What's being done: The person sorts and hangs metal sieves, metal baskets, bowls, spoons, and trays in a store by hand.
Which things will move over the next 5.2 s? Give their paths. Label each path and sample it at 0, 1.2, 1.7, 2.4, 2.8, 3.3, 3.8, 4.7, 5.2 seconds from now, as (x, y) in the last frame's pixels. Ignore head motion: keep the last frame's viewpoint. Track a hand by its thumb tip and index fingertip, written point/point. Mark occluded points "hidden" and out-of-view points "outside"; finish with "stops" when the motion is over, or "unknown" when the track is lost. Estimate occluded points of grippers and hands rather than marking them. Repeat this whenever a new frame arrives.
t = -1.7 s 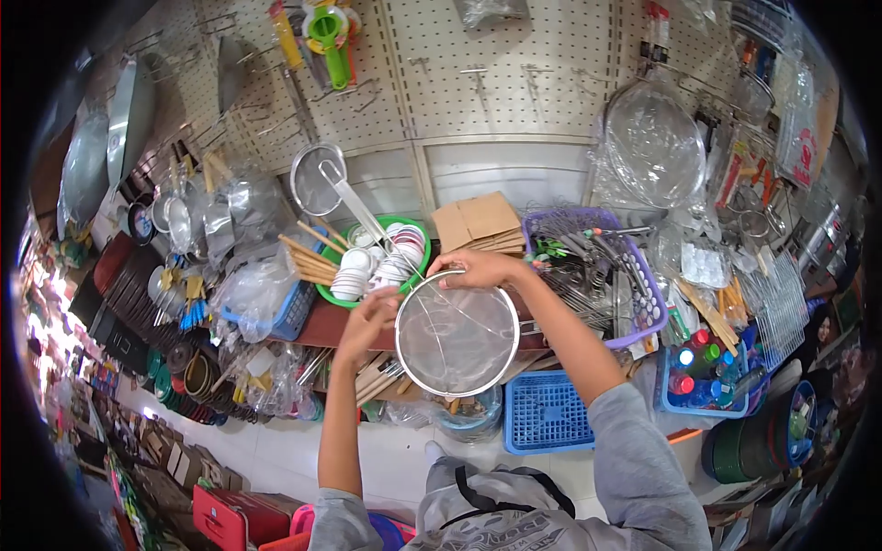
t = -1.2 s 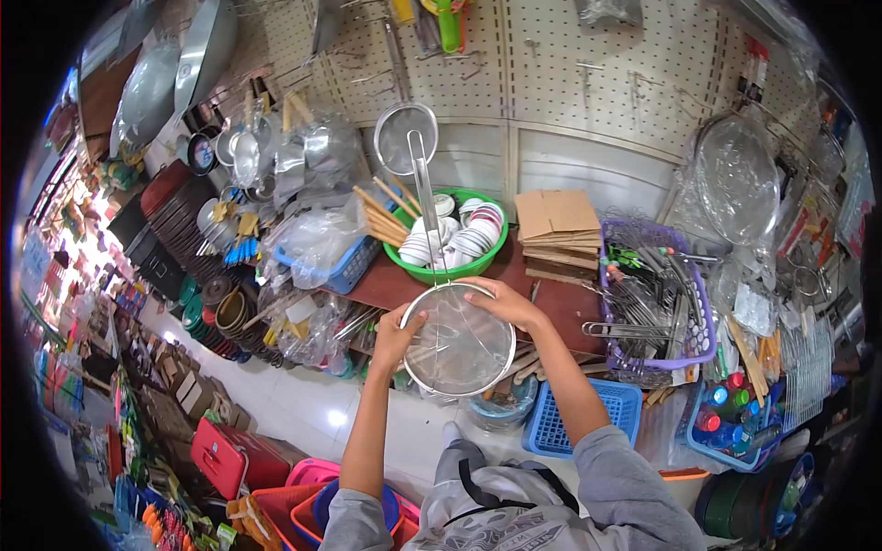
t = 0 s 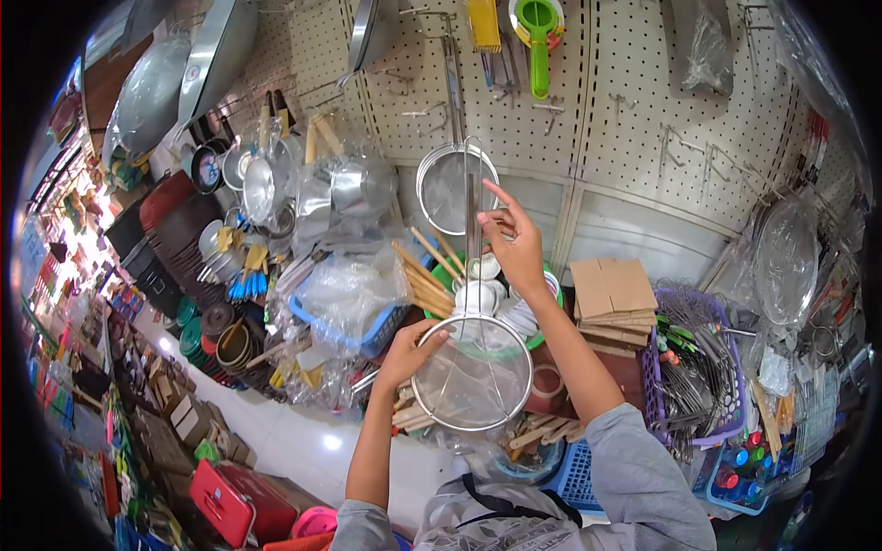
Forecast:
long-handled metal mesh sieve: (471, 372) (451, 203) (455, 192) stops
left hand: (447, 334)/(447, 332) (426, 78)/(415, 48) (439, 72)/(427, 43) (455, 77)/(437, 46) (452, 81)/(439, 54) (447, 91)/(446, 75) (479, 210)/(482, 201) (609, 391)/(609, 390) (669, 431)/(675, 421)
right hand: (480, 217)/(487, 183) (433, 79)/(432, 43) (445, 74)/(442, 39) (453, 75)/(453, 45) (453, 80)/(451, 50) (458, 105)/(459, 77) (482, 221)/(483, 199) (612, 403)/(618, 373) (683, 431)/(681, 415)

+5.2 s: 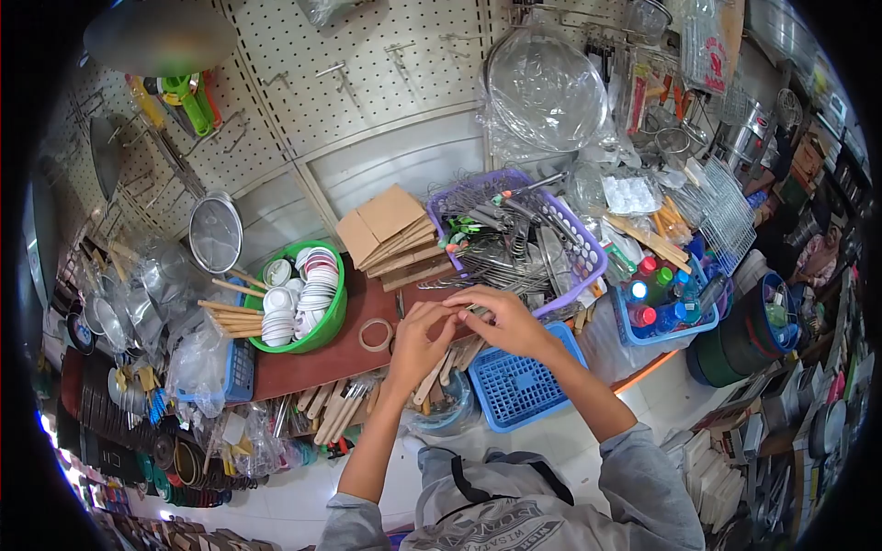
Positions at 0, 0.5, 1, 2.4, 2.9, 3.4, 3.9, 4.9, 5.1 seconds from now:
long-handled metal mesh sieve: hidden (550, 258) (554, 254) (559, 239) (558, 266) (508, 286) (402, 274) (351, 373) (342, 383)
left hand: (455, 321)/(456, 309) (486, 314)/(485, 299) (485, 315)/(480, 302) (436, 317)/(423, 322) (398, 318)/(382, 331) (345, 361)/(313, 372) (244, 352)/(210, 348) (310, 369)/(317, 370) (302, 380)/(310, 382)
right hand: (462, 315)/(449, 301) (508, 300)/(505, 288) (520, 303)/(516, 287) (528, 286)/(506, 277) (512, 294)/(482, 278) (465, 313)/(416, 268) (370, 305)/(357, 292) (314, 332)/(298, 315) (335, 350)/(321, 331)

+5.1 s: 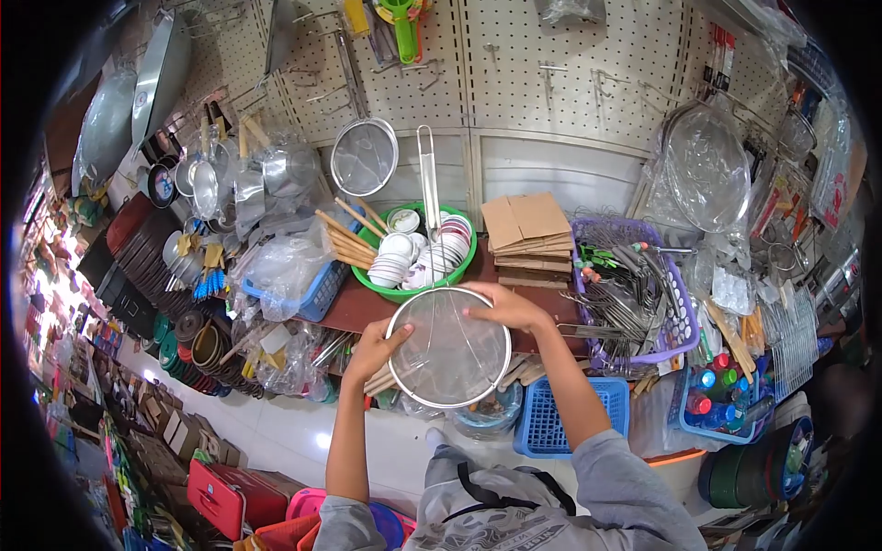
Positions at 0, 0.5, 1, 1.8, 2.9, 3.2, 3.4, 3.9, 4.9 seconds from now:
long-handled metal mesh sieve: (449, 347) (444, 359) (439, 356) (368, 193) (362, 148) (363, 150) (360, 152) (361, 158) (364, 159)
left hand: (412, 328)/(414, 333) (412, 336)/(408, 321) (407, 328)/(406, 316) (322, 85)/(314, 65) (332, 54)/(319, 36) (341, 54)/(329, 34) (341, 55)/(331, 33) (349, 65)/(335, 41) (403, 192)/(409, 185)
right hand: (462, 314)/(452, 292) (456, 324)/(451, 309) (421, 220)/(431, 188) (326, 89)/(331, 62) (331, 56)/(330, 30) (340, 56)/(337, 31) (343, 56)/(340, 32) (344, 64)/(343, 40) (411, 199)/(410, 184)

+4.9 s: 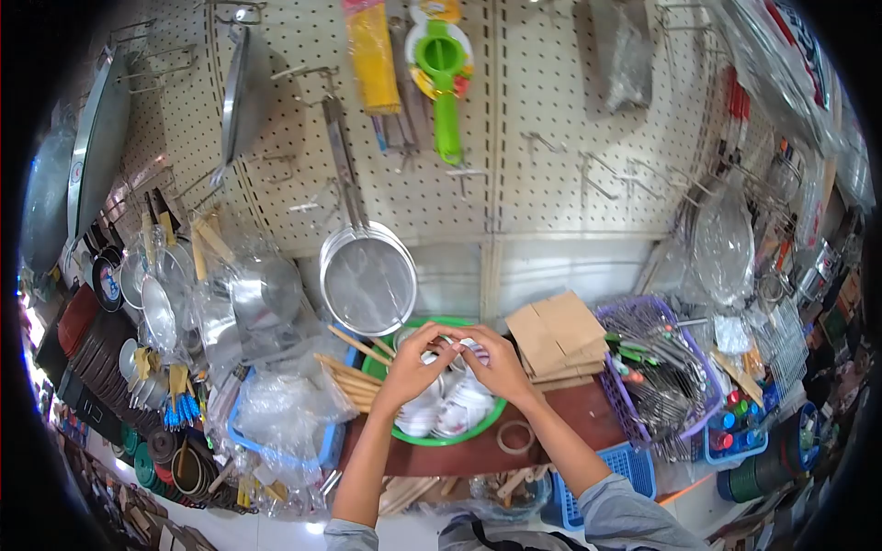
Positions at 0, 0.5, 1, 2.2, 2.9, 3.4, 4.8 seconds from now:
long-handled metal mesh sieve: hidden hidden hidden (715, 399) (729, 408) (683, 398) (579, 448)
left hand: (458, 349)/(462, 338) (567, 435)/(566, 432) (625, 447)/(622, 451) (633, 438)/(629, 449) (611, 422)/(606, 425) (553, 428)/(511, 424) (533, 474)/(504, 437)
right hand: (461, 350)/(456, 330) (574, 442)/(573, 417) (630, 487)/(635, 445) (667, 436)/(667, 422) (671, 436)/(673, 422) (620, 446)/(620, 437) (535, 475)/(514, 463)

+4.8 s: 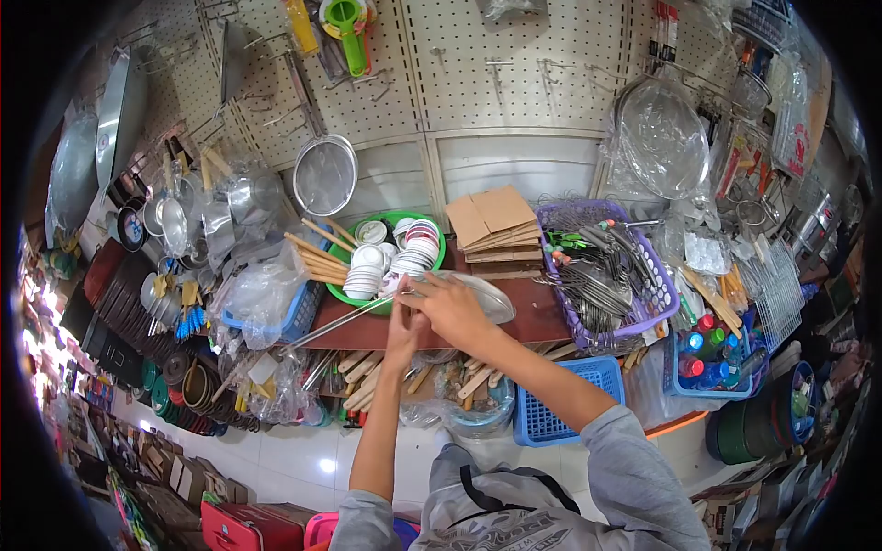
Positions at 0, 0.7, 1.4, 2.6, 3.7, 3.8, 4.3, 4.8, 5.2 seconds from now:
long-handled metal mesh sieve: (471, 298) (447, 336) (425, 345) (407, 348) (311, 176) (310, 174) (312, 171) stops
left hand: (421, 312)/(407, 282) (409, 315)/(413, 310) (392, 333)/(387, 326) (357, 227)/(344, 196) (271, 89)/(262, 70) (272, 86)/(263, 68) (282, 83)/(273, 63) (290, 79)/(277, 59) (296, 83)/(281, 65)
right hand: (422, 312)/(400, 295) (457, 298)/(451, 281) (445, 323)/(444, 301) (369, 241)/(365, 192) (278, 93)/(272, 60) (278, 90)/(273, 58) (286, 83)/(279, 51) (298, 79)/(289, 51) (299, 88)/(291, 59)

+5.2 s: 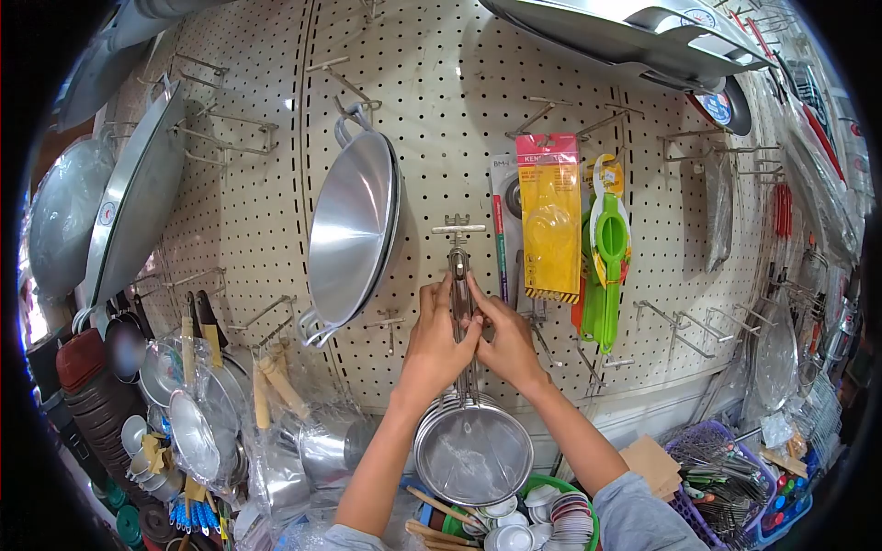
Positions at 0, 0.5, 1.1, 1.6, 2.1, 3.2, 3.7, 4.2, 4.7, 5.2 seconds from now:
left hand: (476, 322)/(444, 274) (486, 340)/(452, 290) (535, 411)/(532, 382) (646, 507)/(647, 495) (723, 510)/(722, 508) (755, 548)/(750, 536) (750, 550)/(744, 539) (749, 550)/(753, 539) (759, 521)/(757, 516) (767, 501)/(765, 494)
right hand: (469, 327)/(470, 272) (468, 334)/(471, 282) (500, 425)/(501, 389) (614, 524)/(610, 504) (703, 545)/(710, 519) (739, 533)/(736, 529) (740, 533)/(734, 533) (746, 525)/(745, 525) (761, 498)/(764, 490) (762, 505)/(764, 500)

